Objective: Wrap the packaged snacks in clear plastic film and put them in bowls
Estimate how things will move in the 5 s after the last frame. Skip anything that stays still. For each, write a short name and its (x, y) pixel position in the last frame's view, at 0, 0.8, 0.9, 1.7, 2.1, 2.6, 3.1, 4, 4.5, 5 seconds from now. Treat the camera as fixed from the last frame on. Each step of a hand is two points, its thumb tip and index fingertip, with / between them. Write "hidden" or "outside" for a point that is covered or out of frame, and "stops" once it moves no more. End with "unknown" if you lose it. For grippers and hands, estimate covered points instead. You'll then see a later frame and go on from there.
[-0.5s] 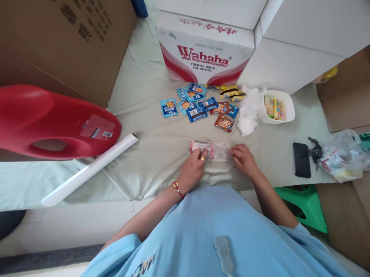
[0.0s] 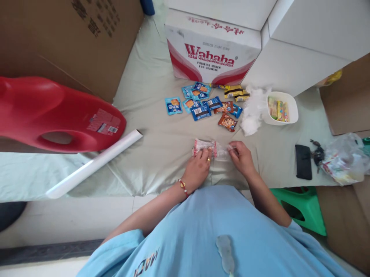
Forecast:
dark snack packet wrapped in clear film: (206, 148) (201, 144) (202, 145) (210, 157) (284, 114) (275, 101) stops
crumpled piece of clear film: (257, 99) (257, 99) (257, 99) (257, 99) (257, 99) (257, 99) (257, 99) (254, 100) (225, 138) (194, 137)
small folded wad of clear film: hidden hidden hidden hidden hidden hidden hidden (237, 114) (248, 124) (212, 131)
left hand: (206, 161)/(212, 149) (189, 172)/(198, 171) (180, 166)/(188, 166) (212, 157)/(210, 153) (191, 159)/(190, 158) (175, 175)/(179, 172) (173, 175)/(178, 173) (173, 174)/(177, 173) (206, 141)/(211, 136) (196, 139)/(195, 138)
right hand: (228, 149)/(228, 148) (191, 157)/(192, 144) (191, 161)/(192, 143) (215, 156)/(209, 150) (299, 104)/(292, 100) (284, 97)/(283, 100) (293, 86)/(286, 84) (271, 104)/(267, 106) (234, 142)/(236, 146) (207, 143)/(211, 127)

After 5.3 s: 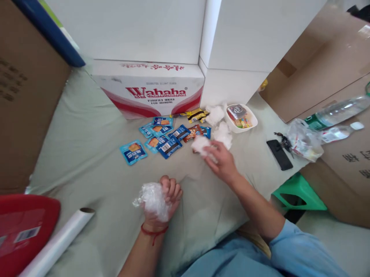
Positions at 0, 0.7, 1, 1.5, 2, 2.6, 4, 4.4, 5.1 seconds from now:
crumpled piece of clear film: (152, 199) (151, 242) (150, 259) (148, 254) (210, 127) stops
small folded wad of clear film: (201, 145) (225, 142) stops
sheet of clear plastic film: (215, 115) (212, 116) (213, 113) (202, 163) (217, 194) (208, 197) (199, 206) (204, 199) (204, 202)
right hand: (205, 157)/(201, 149) (214, 113)/(212, 113) (217, 108)/(218, 108) (212, 162)/(211, 160) (213, 178)/(210, 176) (217, 181)/(217, 179) (212, 208)/(210, 183) (238, 182)/(237, 179) (193, 189)/(186, 185)

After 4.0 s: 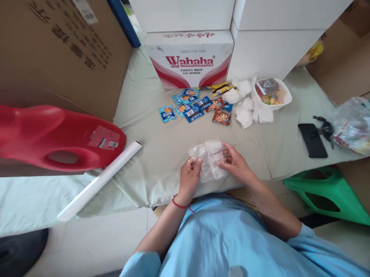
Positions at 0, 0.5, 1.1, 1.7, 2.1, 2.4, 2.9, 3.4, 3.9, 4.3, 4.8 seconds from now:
sheet of clear plastic film: (208, 159) (212, 158) (211, 162) (208, 166) (206, 169) (204, 170) (207, 167) (203, 172) (200, 174) (196, 177) (214, 176)
left hand: (201, 157)/(200, 165) (185, 157)/(186, 164) (194, 163)/(190, 164) (185, 162)/(186, 168) (183, 163)/(184, 169) (184, 164)/(187, 168) (187, 165)/(190, 168) (191, 173)/(189, 169) (185, 170)/(179, 166) (184, 163)/(182, 154) (207, 159)/(207, 160)
right hand: (218, 162)/(221, 146) (247, 150)/(248, 150) (205, 148)/(200, 143) (205, 150)/(204, 153) (211, 154)/(211, 157) (204, 154)/(205, 156) (194, 164)/(193, 164) (196, 165)/(198, 165) (202, 164)/(205, 165) (213, 179)/(217, 179) (224, 158)/(222, 152)

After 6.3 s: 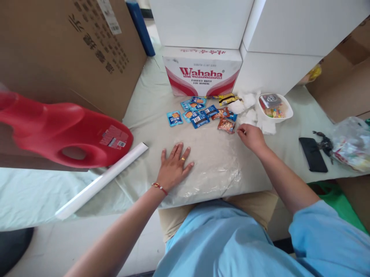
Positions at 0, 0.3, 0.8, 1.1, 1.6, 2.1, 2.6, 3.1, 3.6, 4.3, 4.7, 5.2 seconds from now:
brown snack packet: (227, 125) (226, 126) (235, 114) (205, 158) (211, 152) (205, 155) (205, 155) (205, 155) (205, 155) (205, 156) (203, 158) (207, 156)
brown snack packet: (221, 113) (221, 113) (221, 113) (221, 113) (221, 113) (221, 113) (221, 116) (224, 114) (205, 152) (205, 152) (203, 155) (208, 153)
right hand: (239, 132)/(237, 132) (228, 126)/(230, 126) (232, 122)/(234, 120) (205, 162)/(202, 154) (211, 157)/(207, 147) (213, 133)/(209, 130) (229, 112)/(224, 112) (228, 111)/(224, 111) (209, 146)/(208, 145) (210, 158)/(204, 148) (208, 160)/(201, 150) (232, 192)/(225, 180)

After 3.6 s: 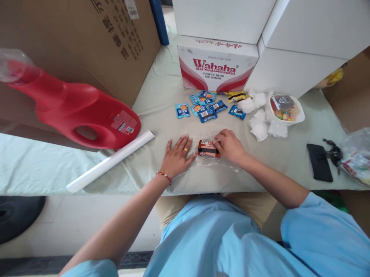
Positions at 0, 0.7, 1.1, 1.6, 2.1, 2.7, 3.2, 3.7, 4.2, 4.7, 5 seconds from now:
sheet of clear plastic film: (210, 156) (210, 156) (210, 156) (209, 163) (212, 159) (207, 147) (208, 148) (207, 143) (197, 142) (198, 145) (200, 149)
right hand: (214, 141)/(213, 140) (213, 154)/(208, 143) (212, 156)/(206, 144) (231, 188)/(226, 177) (234, 156)/(231, 157) (223, 143)/(225, 148) (224, 144)/(225, 147) (212, 132)/(214, 124) (210, 146)/(204, 147) (204, 154)/(196, 149) (204, 156)/(197, 155)

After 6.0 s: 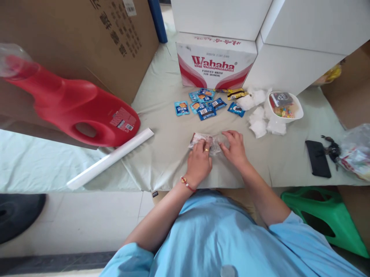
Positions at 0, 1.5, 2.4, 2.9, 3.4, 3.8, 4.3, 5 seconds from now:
sheet of clear plastic film: (207, 144) (204, 155) (281, 104) (281, 104) hidden hidden hidden (283, 105)
brown snack packet: (202, 143) (201, 155) (285, 102) (284, 102) (287, 100) stops
folded piece of clear film: (258, 114) (258, 114) (258, 114) (258, 114) (258, 114) (259, 113) (256, 110) (254, 127)
left hand: (207, 156)/(211, 142) (197, 157)/(196, 152) (181, 170)/(184, 168) (183, 171)/(187, 168) (183, 172)/(187, 169) stops
right hand: (220, 144)/(218, 137) (213, 151)/(210, 145) (286, 100)/(285, 101) (281, 109)/(285, 106) (263, 99)/(257, 98) (267, 104)/(262, 103) (261, 107)/(261, 107) (240, 131)/(244, 131)

